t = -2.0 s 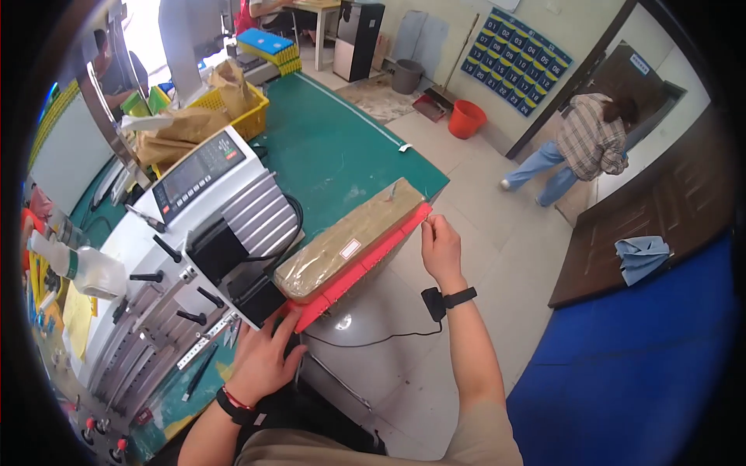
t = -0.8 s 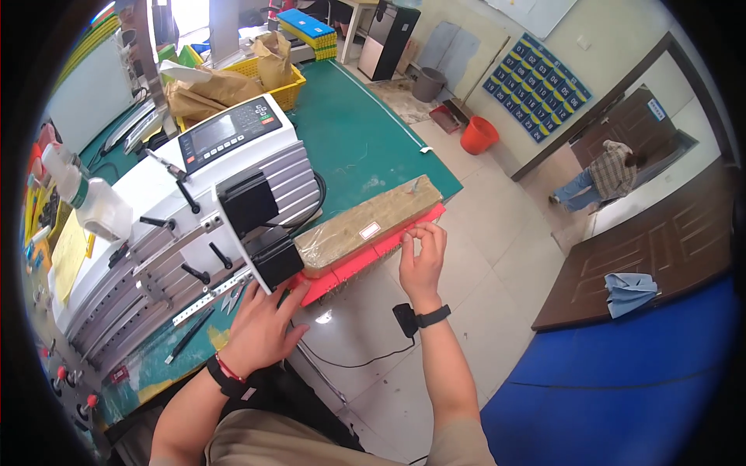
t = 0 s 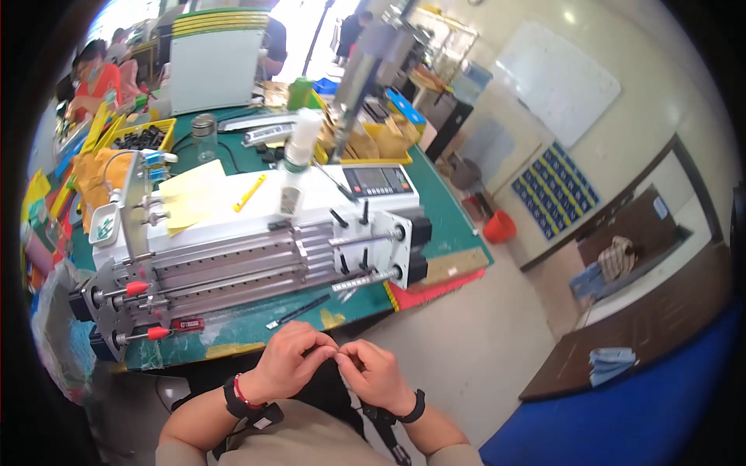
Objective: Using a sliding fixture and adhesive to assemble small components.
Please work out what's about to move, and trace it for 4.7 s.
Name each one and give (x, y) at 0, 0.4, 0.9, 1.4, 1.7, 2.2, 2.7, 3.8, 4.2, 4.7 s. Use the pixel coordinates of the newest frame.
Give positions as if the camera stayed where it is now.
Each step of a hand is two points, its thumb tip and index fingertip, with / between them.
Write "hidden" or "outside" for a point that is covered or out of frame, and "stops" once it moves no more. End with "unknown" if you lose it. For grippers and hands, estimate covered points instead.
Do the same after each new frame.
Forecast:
thin wire-like rod: (338, 351) (354, 321) (390, 271) (384, 289) (294, 317) (248, 301) (169, 285) (178, 283) (179, 293) (250, 269)
left hand: (331, 354)/(328, 351) (335, 320)/(334, 320) (350, 312)/(355, 300) (340, 274)/(363, 276) (213, 372)/(229, 377) (168, 312)/(169, 308) (156, 295)/(145, 279) (171, 288)/(150, 280) (172, 307)/(165, 298) (169, 298)/(166, 302)
right hand: (338, 358)/(341, 354) (344, 325)/(346, 324) (397, 234)/(397, 241) (408, 288)/(401, 293) (353, 252)/(349, 259) (321, 276)/(316, 286) (171, 281)/(174, 269) (176, 281)/(175, 278) (179, 307)/(182, 300) (247, 372)/(252, 366)

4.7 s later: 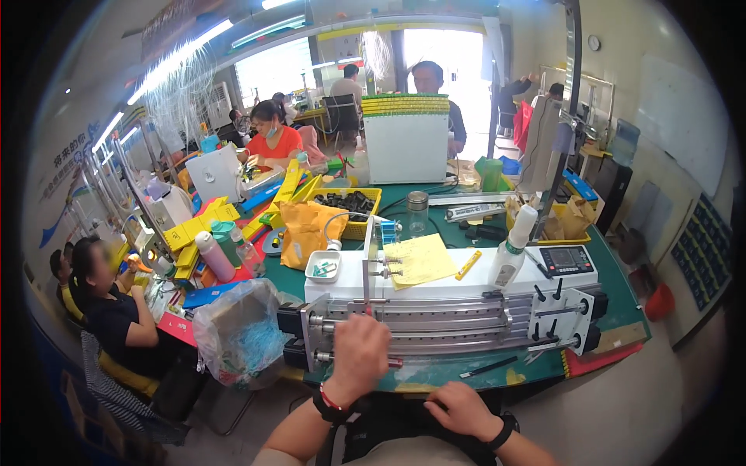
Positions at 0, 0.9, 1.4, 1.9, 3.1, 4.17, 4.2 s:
small white glue bottle: (522, 226) (522, 226) (522, 226) (522, 226) (533, 227) (551, 255) (540, 265)
left hand: (386, 336)/(383, 338) (429, 399)/(408, 399) (428, 402)/(405, 404) (441, 407)/(420, 406) (380, 360)/(372, 350) (381, 350)/(379, 342) (381, 351)/(378, 343)
right hand: (427, 408)/(433, 404) (460, 398)/(479, 395) (460, 408)/(478, 401) (468, 396)/(488, 394) (530, 227)/(537, 218) (559, 248)/(562, 231) (549, 259)/(552, 240)

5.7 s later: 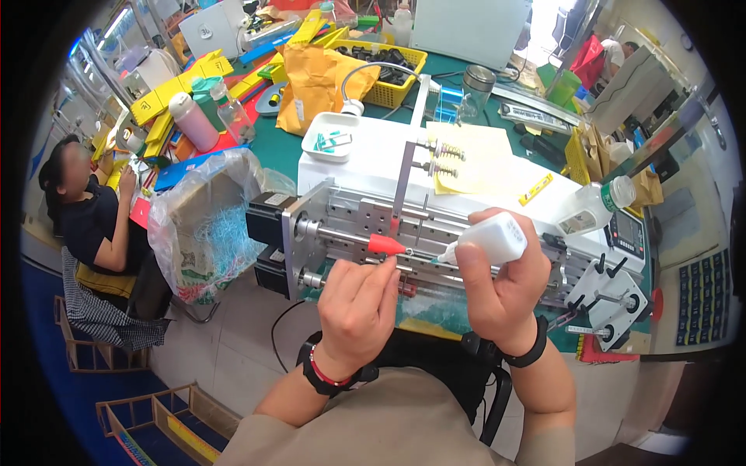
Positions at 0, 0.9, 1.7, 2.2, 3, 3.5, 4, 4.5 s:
small white glue bottle: (490, 241) (459, 313) (443, 310) (497, 308) (483, 270) (488, 320) (450, 309) (446, 319)
left hand: (392, 275)/(394, 262) (400, 276)/(397, 268) (408, 267)/(406, 261) (382, 279)/(381, 281) (384, 276)/(383, 279) (372, 297)/(353, 273) (381, 323)/(379, 320) (394, 342)/(388, 339)
right hand: (455, 245)/(477, 216) (430, 311)/(453, 288) (422, 313)/(439, 290) (459, 309)/(486, 279) (453, 265)/(471, 242) (462, 316)/(482, 289) (425, 305)/(435, 290) (421, 311)/(433, 299)

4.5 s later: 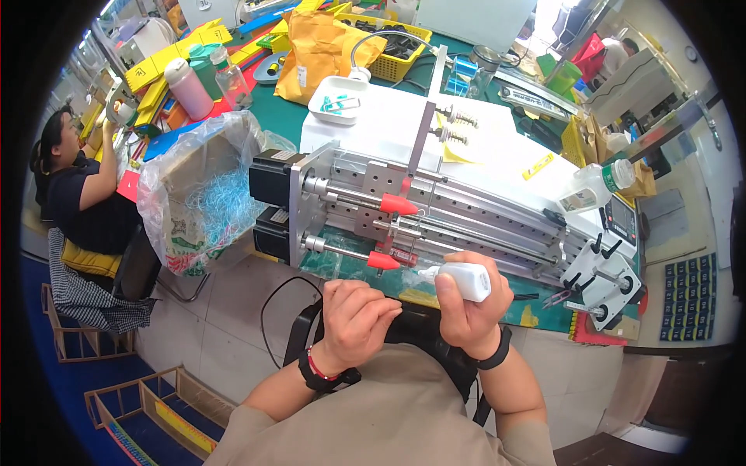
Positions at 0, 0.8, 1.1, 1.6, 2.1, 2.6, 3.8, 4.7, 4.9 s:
small white glue bottle: (464, 280) (655, 164) (642, 166) stops
black utility knife: (525, 297) (525, 297) (525, 297) (483, 298) (479, 321) (478, 318) (493, 337) (491, 270) (484, 269)
left hand: (398, 309)/(394, 305) (384, 287)/(384, 282) (385, 266)/(389, 270) (389, 268)/(394, 262) (383, 259)/(408, 249) (391, 271)/(405, 261) (315, 268)/(352, 250) (406, 216)/(421, 206) (411, 216)/(424, 207)
right hand: (434, 274)/(447, 261) (634, 147)/(641, 155) (490, 306)/(497, 298) (478, 312)/(479, 305) (459, 324)/(473, 310) (435, 308)/(457, 295) (468, 325)/(474, 311) (456, 264)/(466, 246) (455, 256)/(464, 242)

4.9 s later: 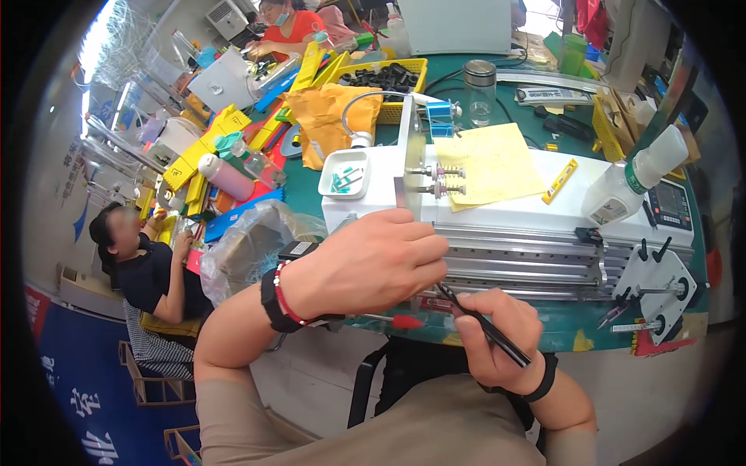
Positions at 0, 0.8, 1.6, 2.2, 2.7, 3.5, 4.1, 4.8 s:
black utility knife: (484, 326) (555, 317) stops
thin wire-like rod: hidden (525, 305) (603, 310) (582, 321) (480, 342) (646, 379) (682, 340) hidden
left hand: (416, 282)/(426, 272) (277, 276)/(241, 227) (409, 357)/(409, 349) (409, 357)/(412, 351) (369, 320)/(420, 340) (590, 390)/(610, 373) (595, 360)/(623, 339) (547, 400)/(556, 391)
right hand: (454, 319)/(462, 303) (580, 332)/(573, 317) (629, 305)/(623, 312) (596, 317)/(591, 316) (502, 343)/(495, 349) (640, 381)/(641, 381) (679, 341)/(676, 342) (664, 348)/(668, 348)

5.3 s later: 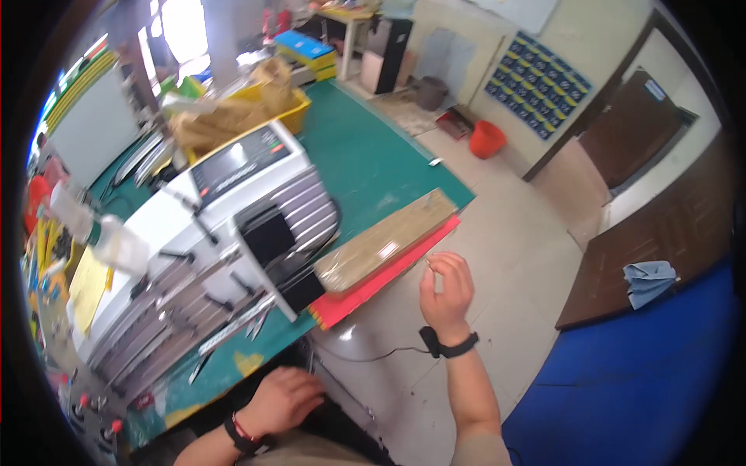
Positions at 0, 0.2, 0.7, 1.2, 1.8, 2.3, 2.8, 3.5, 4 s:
thin wire-like rod: (427, 261) (334, 385) (257, 398) (280, 334) (206, 405) (162, 419) (129, 411) (139, 389) hidden
left hand: (319, 403)/(322, 389) (326, 401)/(322, 385) (251, 400)/(248, 394) (265, 364)/(276, 353) (173, 448)/(185, 458) (138, 425)/(130, 422) (134, 425)/(118, 416) (141, 407)/(138, 411) (131, 423)/(130, 424)
right hand: (430, 263)/(433, 261) (350, 386)/(349, 384) (259, 402)/(263, 398) (289, 297)/(292, 301) (254, 335)/(256, 342) (201, 409)/(206, 407) (139, 409)/(131, 405) (147, 385)/(144, 377) (185, 388)/(193, 388)

